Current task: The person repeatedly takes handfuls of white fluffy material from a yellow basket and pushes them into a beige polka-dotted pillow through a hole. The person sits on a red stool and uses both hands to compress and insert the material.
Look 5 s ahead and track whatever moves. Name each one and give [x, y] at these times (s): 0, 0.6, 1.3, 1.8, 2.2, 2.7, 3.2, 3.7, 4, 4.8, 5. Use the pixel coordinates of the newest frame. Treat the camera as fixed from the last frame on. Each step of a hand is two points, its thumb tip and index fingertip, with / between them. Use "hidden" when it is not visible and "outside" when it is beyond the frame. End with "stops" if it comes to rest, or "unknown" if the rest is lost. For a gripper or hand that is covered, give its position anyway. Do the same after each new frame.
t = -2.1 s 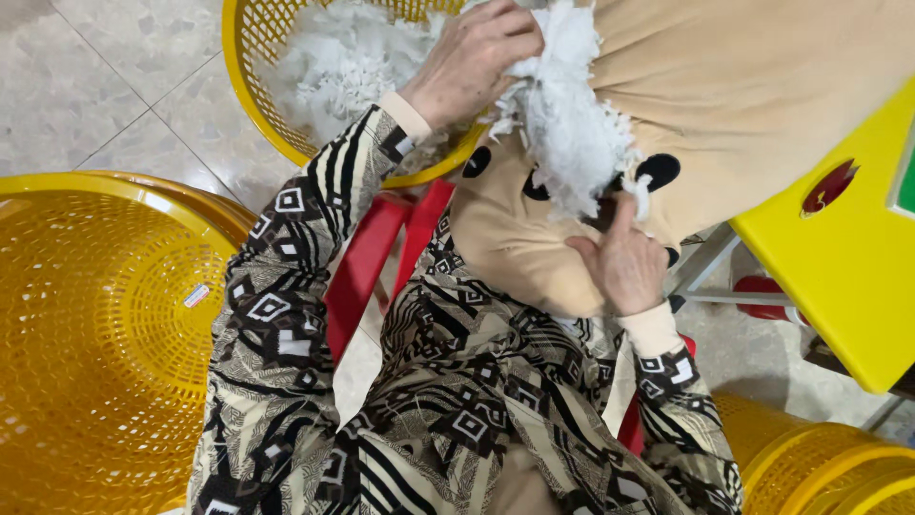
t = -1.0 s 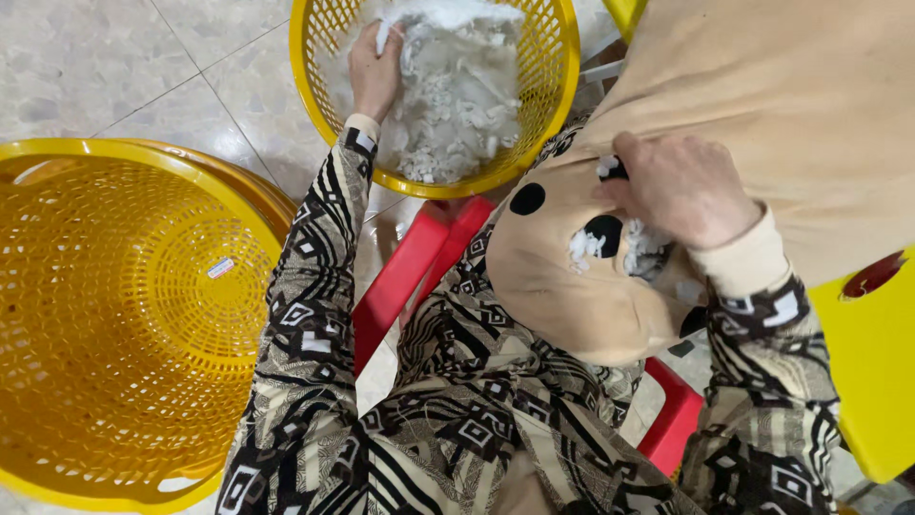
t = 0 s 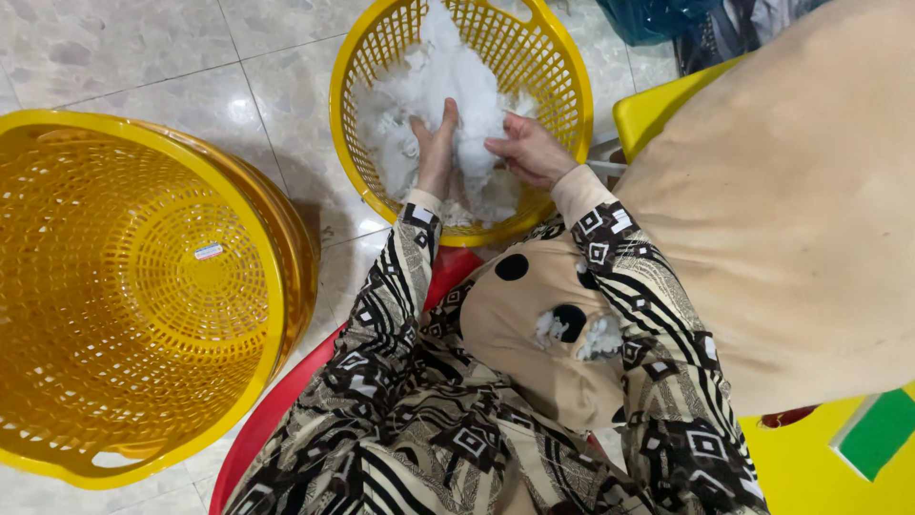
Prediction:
white fluffy stuffing clump: [463, 89] [476, 103] [455, 152] [492, 201] [661, 249] [389, 159] [425, 150] [455, 147] [453, 163] [489, 211] [508, 230]
left hand: [453, 104]/[423, 113] [464, 112]/[439, 109] [407, 90]/[398, 87] [363, 101]/[356, 99] [351, 124]/[331, 128] [376, 158]/[353, 144] [414, 178]/[384, 151] [411, 137]/[399, 132] [420, 112]/[409, 118] [372, 116]/[358, 120] [358, 116]/[349, 120]
right hand: [485, 139]/[478, 117] [486, 155]/[507, 159] [504, 243]/[521, 239] [567, 283]/[578, 288] [702, 298]/[718, 312] [479, 195]/[503, 151] [446, 179]/[496, 121] [440, 185]/[437, 175] [441, 185]/[441, 180] [510, 246]/[506, 231] [539, 255]/[538, 239]

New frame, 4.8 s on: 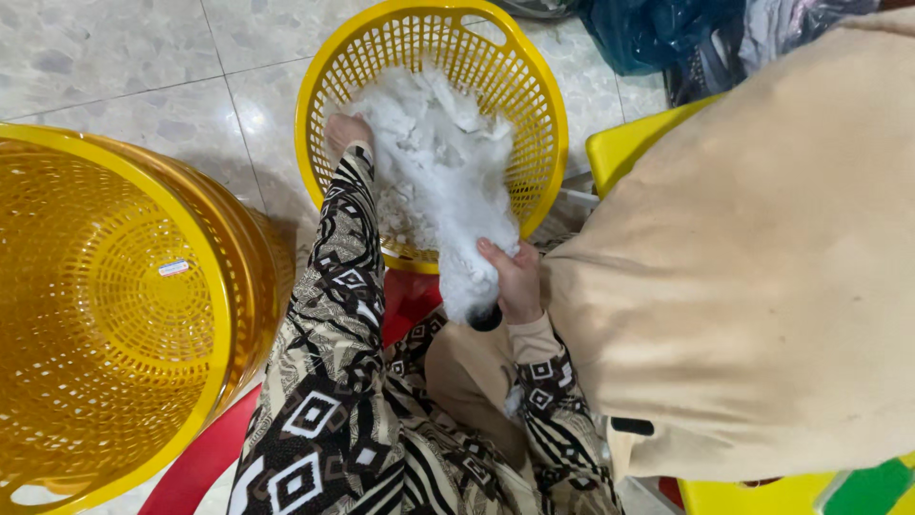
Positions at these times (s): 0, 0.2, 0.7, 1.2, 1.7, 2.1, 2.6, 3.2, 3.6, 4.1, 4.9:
white fluffy stuffing clump: [465, 215] [481, 236] [554, 240] [672, 244] [500, 211] [474, 198] [467, 214] [528, 222] [519, 204] [451, 186] [454, 216]
left hand: [361, 111]/[346, 114] [347, 109]/[337, 112] [339, 114]/[337, 117] [366, 172]/[364, 172] [418, 202]/[411, 181] [457, 201]/[442, 213] [448, 151]/[441, 159] [333, 119]/[330, 126] [345, 122]/[354, 126] [422, 174]/[430, 175] [308, 100]/[319, 119]
right hand: [483, 243]/[481, 228] [510, 256]/[510, 241] [607, 248]/[617, 218] [723, 292]/[731, 224] [514, 236]/[510, 225] [476, 230]/[475, 225] [481, 252]/[493, 269] [590, 294]/[585, 319] [581, 255]/[587, 258] [458, 227]/[463, 216] [576, 284]/[567, 277]

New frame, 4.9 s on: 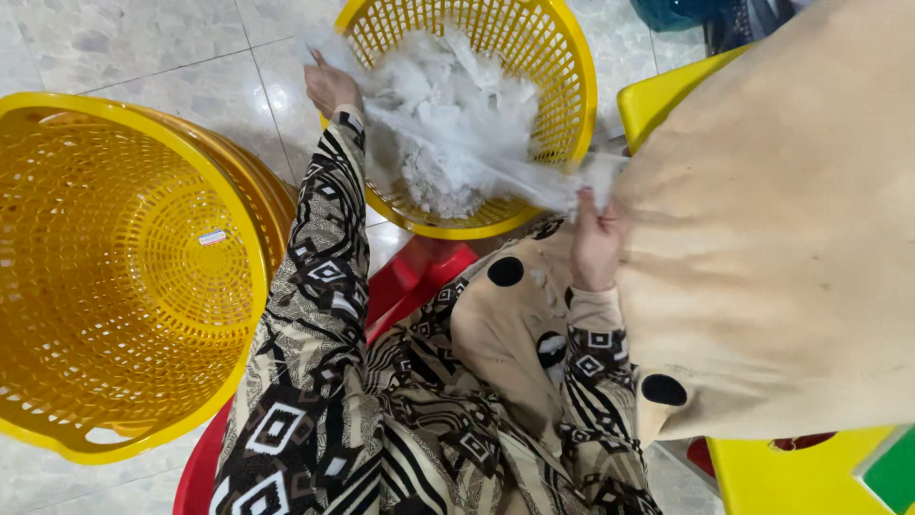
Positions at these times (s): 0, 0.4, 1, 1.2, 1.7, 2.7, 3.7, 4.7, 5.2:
white fluffy stuffing clump: [465, 143] [459, 137] [435, 143] [401, 94] [483, 150] [451, 154] [479, 158] [442, 177] [452, 166]
left hand: [310, 47]/[325, 67] [386, 79]/[374, 77] [400, 94]/[413, 114] [342, 66]/[359, 47] [460, 157]/[430, 107] [418, 142]/[420, 140] [461, 181]/[468, 141] [438, 143]/[403, 134] [443, 158]/[446, 148]
right hand: [589, 189]/[580, 185] [559, 141]/[586, 118] [465, 178]/[463, 180] [492, 173]/[492, 173] [503, 162]/[510, 163] [474, 189]/[464, 179] [493, 168]/[495, 172] [458, 179]/[474, 152] [474, 170]/[470, 156]

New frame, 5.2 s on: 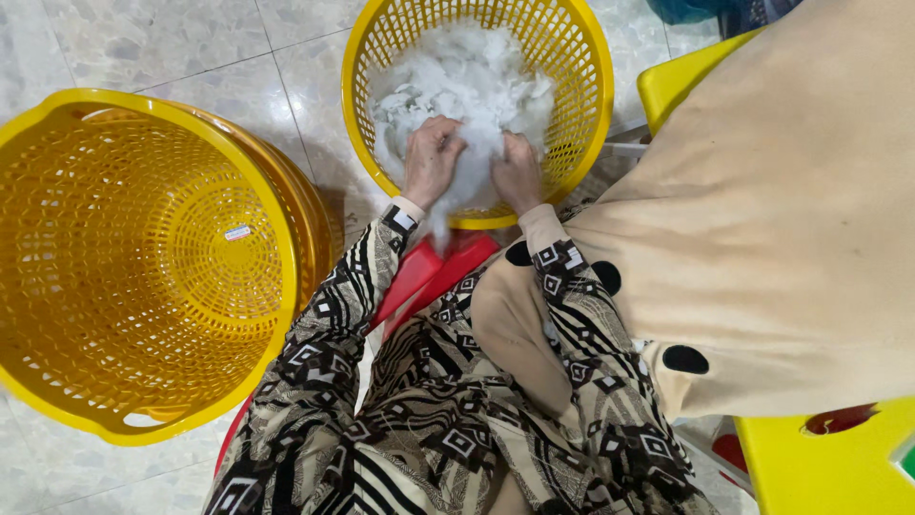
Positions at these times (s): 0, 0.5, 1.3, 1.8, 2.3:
white fluffy stuffing clump: [472, 150] [472, 155] [440, 151] [422, 100] [459, 134]
left hand: [462, 142]/[465, 131] [440, 162]/[439, 151] [364, 150]/[378, 152] [334, 24]/[355, 34] [432, 97]/[435, 97]
right hand: [493, 155]/[489, 141] [514, 151]/[513, 142] [509, 150]/[506, 151] [528, 158]/[531, 142] [483, 165]/[492, 125]

